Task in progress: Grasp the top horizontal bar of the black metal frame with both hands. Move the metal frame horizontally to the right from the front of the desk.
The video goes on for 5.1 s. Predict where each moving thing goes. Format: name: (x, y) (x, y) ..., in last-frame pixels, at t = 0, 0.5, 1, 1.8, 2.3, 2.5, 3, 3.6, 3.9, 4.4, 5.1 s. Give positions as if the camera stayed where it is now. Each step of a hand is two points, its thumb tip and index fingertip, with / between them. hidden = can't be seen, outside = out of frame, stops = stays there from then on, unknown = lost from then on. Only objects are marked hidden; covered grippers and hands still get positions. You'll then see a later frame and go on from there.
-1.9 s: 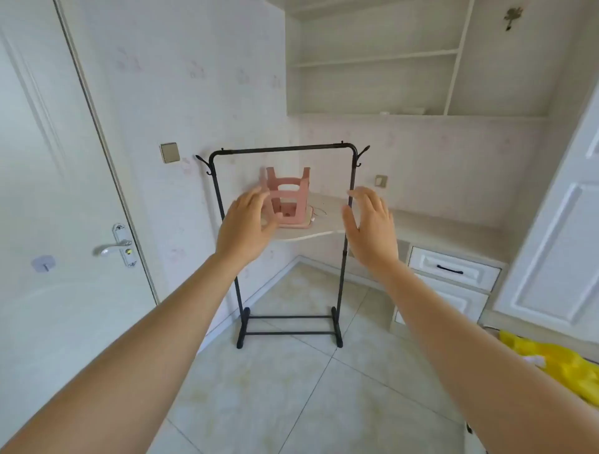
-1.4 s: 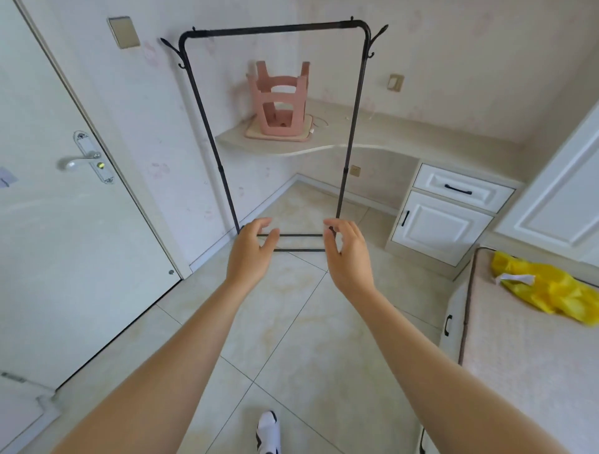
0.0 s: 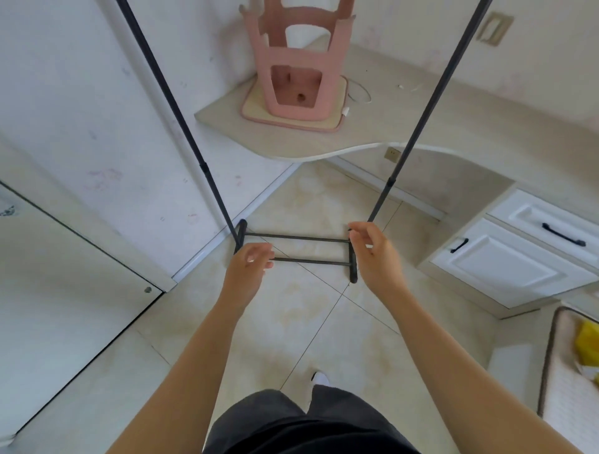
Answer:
black metal clothes rack: (297, 237) (297, 237) (297, 237) outside (345, 5) (361, 10) (402, 30) (449, 54) (481, 58) (555, 89) outside
left hand: (270, 249)/(273, 250) (248, 117)/(253, 117) outside outside outside outside outside outside outside outside outside
right hand: (356, 231)/(349, 225) (333, 106)/(328, 102) outside outside outside outside outside outside outside outside outside

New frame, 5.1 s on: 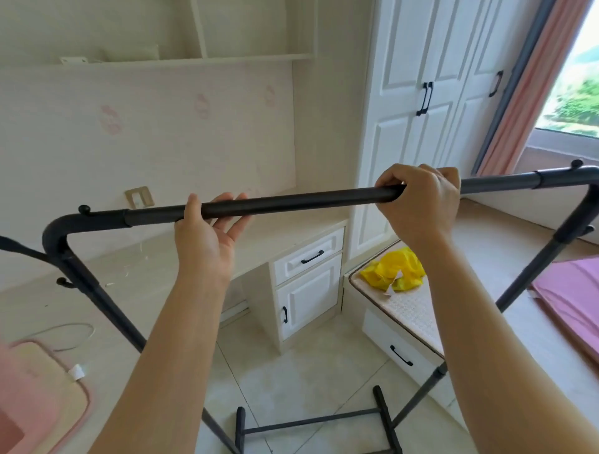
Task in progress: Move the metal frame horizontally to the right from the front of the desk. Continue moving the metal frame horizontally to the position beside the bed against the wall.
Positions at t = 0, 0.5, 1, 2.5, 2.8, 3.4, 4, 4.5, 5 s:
black metal clothes rack: (318, 199) (394, 200) (472, 204) outside outside hidden hidden hidden hidden
left hand: (197, 194)/(202, 194) (275, 179)/(278, 182) (347, 175)/(352, 178) (591, 174)/outside outside outside unknown
right hand: (389, 187)/(379, 188) (468, 191)/(460, 196) (561, 206)/(566, 212) outside outside unknown

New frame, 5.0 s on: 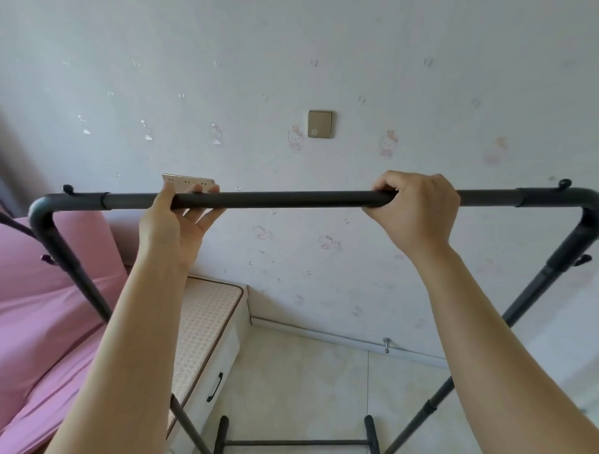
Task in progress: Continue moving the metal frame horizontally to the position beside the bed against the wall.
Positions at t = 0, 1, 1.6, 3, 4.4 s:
black metal clothes rack: (309, 199) (304, 165) (305, 150) (298, 132) (303, 130)
left hand: (175, 182)/(184, 187) (219, 150)/(224, 153) (230, 137)/(233, 140) (243, 124)/(244, 124) (238, 121)/(248, 129)
right hand: (375, 197)/(381, 200) (362, 164)/(360, 167) (355, 148)/(353, 151) (339, 127)/(335, 131) (341, 133)/(342, 126)

